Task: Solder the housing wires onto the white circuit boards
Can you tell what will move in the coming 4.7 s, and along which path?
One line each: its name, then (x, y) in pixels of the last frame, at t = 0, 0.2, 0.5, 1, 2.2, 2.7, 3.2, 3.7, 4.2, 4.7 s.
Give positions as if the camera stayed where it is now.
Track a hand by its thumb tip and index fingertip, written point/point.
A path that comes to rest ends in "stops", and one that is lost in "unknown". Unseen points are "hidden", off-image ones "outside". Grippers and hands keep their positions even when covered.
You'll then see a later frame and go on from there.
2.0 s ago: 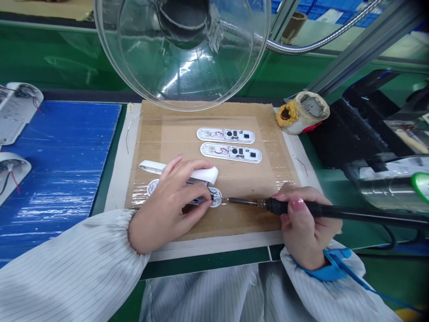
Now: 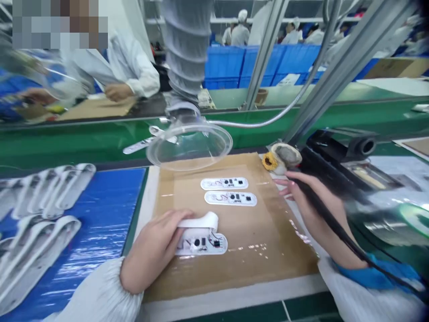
black soldering iron: (320, 207) (270, 219) (259, 221) (268, 229) (237, 256) (274, 245) (248, 236) (251, 246) (314, 234) (299, 242)
white oval circuit board: (193, 243) (145, 250) (36, 125) stops
white plastic housing with wires: (191, 222) (136, 204) (62, 150) (169, 131) stops
white oval circuit board: (231, 198) (231, 199) (232, 211) (232, 236) (233, 238) (233, 238) (209, 253) (201, 243) stops
white plastic housing with wires: hidden hidden hidden (106, 188) (206, 279) (186, 304) (128, 309) (191, 223) stops
left hand: (186, 230)/(194, 219) (119, 202)/(131, 194) (71, 161)/(65, 154) (93, 176)/(99, 173) (185, 259)/(191, 263) (167, 251)/(171, 251) (177, 249)/(186, 246) (214, 228)/(220, 235) (217, 236)/(221, 241) (217, 235)/(221, 240)
right hand: (285, 186)/(281, 175) (247, 208)/(245, 188) (243, 223)/(238, 201) (244, 243)/(248, 212) (219, 280)/(214, 243) (246, 256)/(251, 220) (232, 250)/(230, 218) (228, 248)/(230, 215) (285, 218)/(283, 206) (275, 232)/(266, 235)

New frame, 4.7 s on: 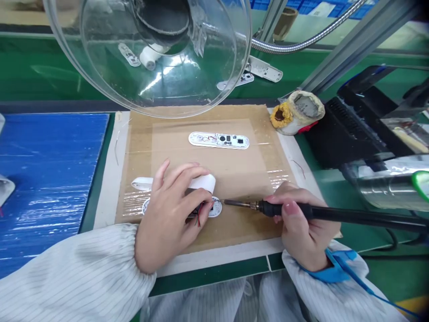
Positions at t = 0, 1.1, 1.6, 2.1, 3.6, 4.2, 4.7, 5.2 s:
black soldering iron: (316, 213) (314, 219) (313, 217) (322, 224) (326, 205) (307, 228) (357, 195) (370, 164)
left hand: (205, 200)/(210, 204) (207, 198)/(210, 202) (208, 199)/(211, 204) (205, 199)/(210, 206) (198, 210)/(203, 216) (199, 210)/(203, 216) (200, 212)/(204, 216) (200, 210)/(206, 209)
right hand: (282, 200)/(268, 202) (277, 205)/(268, 207) (277, 204)/(269, 206) (297, 206)/(282, 207) (312, 193)/(293, 187) (273, 214)/(264, 218) (373, 181)/(330, 183) (341, 143)/(349, 123)

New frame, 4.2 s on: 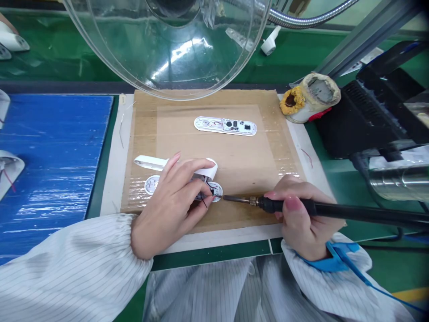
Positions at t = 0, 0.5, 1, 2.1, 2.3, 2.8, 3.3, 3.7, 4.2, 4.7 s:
black soldering iron: (316, 209) (371, 178) (387, 149) (386, 157) (388, 158) (401, 177) (396, 187) (400, 187) (405, 181) (357, 186)
left hand: (204, 194)/(208, 199) (205, 195)/(209, 199) (206, 193)/(211, 191) stops
right hand: (280, 196)/(270, 200) (392, 163)/(343, 166) (357, 127)/(368, 106) (368, 136)/(370, 120) (367, 137)/(371, 122) (420, 156)/(372, 157) (413, 165)/(380, 169) (411, 164)/(381, 169) (412, 160)/(381, 170) (344, 173)/(310, 174)

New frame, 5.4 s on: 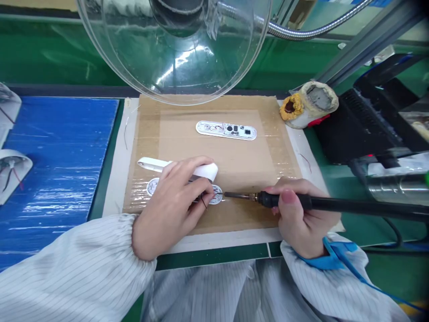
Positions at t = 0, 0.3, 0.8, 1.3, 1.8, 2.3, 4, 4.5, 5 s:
black soldering iron: (315, 203) (323, 205) (324, 202) (325, 200) (317, 220) (309, 219) (291, 146) (277, 164) (250, 203)
white oval circuit board: (185, 191) (184, 191) (179, 190) (175, 193) (179, 192) (179, 192) (108, 220) hidden hidden
white oval circuit board: (226, 131) (226, 131) (226, 131) (226, 131) (226, 131) (226, 131) (226, 131) (238, 164) (240, 177)
white plastic housing with wires: hidden hidden hidden outside outside outside outside outside (218, 212)
left hand: (204, 192)/(210, 198) (205, 191)/(210, 198) (201, 195)/(212, 195) (200, 198)/(212, 196) (202, 201)/(208, 202) (203, 199)/(206, 200) (135, 153)/(136, 154) (18, 160)/(14, 166) (179, 197)/(194, 192)
right hand: (276, 190)/(268, 193) (291, 188)/(277, 192) (299, 185)/(282, 192) (308, 185)/(293, 187) (272, 205)/(268, 202) (266, 205)/(265, 202) (262, 136)/(263, 114) (249, 175)/(257, 147) (227, 213)/(226, 177)

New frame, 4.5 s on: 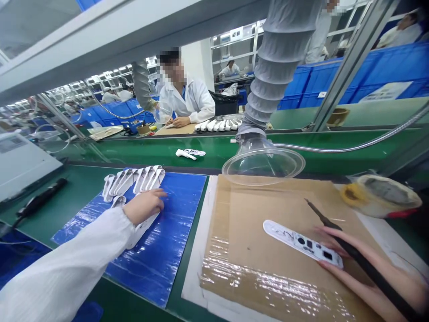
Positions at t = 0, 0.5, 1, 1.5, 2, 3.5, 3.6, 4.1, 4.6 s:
black soldering iron: (355, 256) (324, 286) (342, 308) (376, 302) (338, 302) outside outside outside outside
white oval circuit board: (303, 243) (308, 255) (308, 255) (300, 253) (267, 267) (267, 261) stops
white plastic housing with wires: (142, 228) (291, 285) (294, 298) (241, 287) (246, 230) (250, 238) stops
left hand: (167, 206)/(163, 209) (262, 254)/(272, 253) (269, 267)/(286, 274) (253, 241)/(257, 243) (280, 243)/(279, 247) (288, 263)/(290, 269) (288, 263)/(290, 269) (289, 262)/(292, 268) (292, 266)/(293, 267)
right hand: (321, 261)/(322, 230) (300, 289)/(294, 251) (302, 306)/(296, 261) (326, 275)/(332, 240) (293, 284)/(303, 241) (380, 302)/(368, 296) (384, 302)/(369, 296) (377, 293)/(365, 292) (416, 300)/(395, 277)

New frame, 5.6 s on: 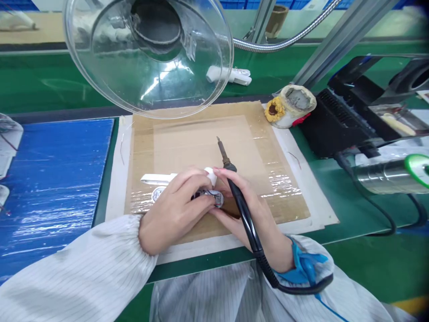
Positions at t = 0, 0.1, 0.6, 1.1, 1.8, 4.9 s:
black soldering iron: (244, 210) (246, 211) (323, 203) (307, 211) (320, 197) hidden
left hand: (212, 202)/(216, 202) (208, 202)/(212, 203) (209, 200)/(211, 207) (209, 199)/(210, 207) (203, 203)/(216, 203) (205, 203)/(205, 212)
right hand: (213, 209)/(217, 171) (215, 211)/(225, 169) (312, 191)/(286, 192) (277, 202)/(268, 205) (312, 181)/(294, 190) unknown

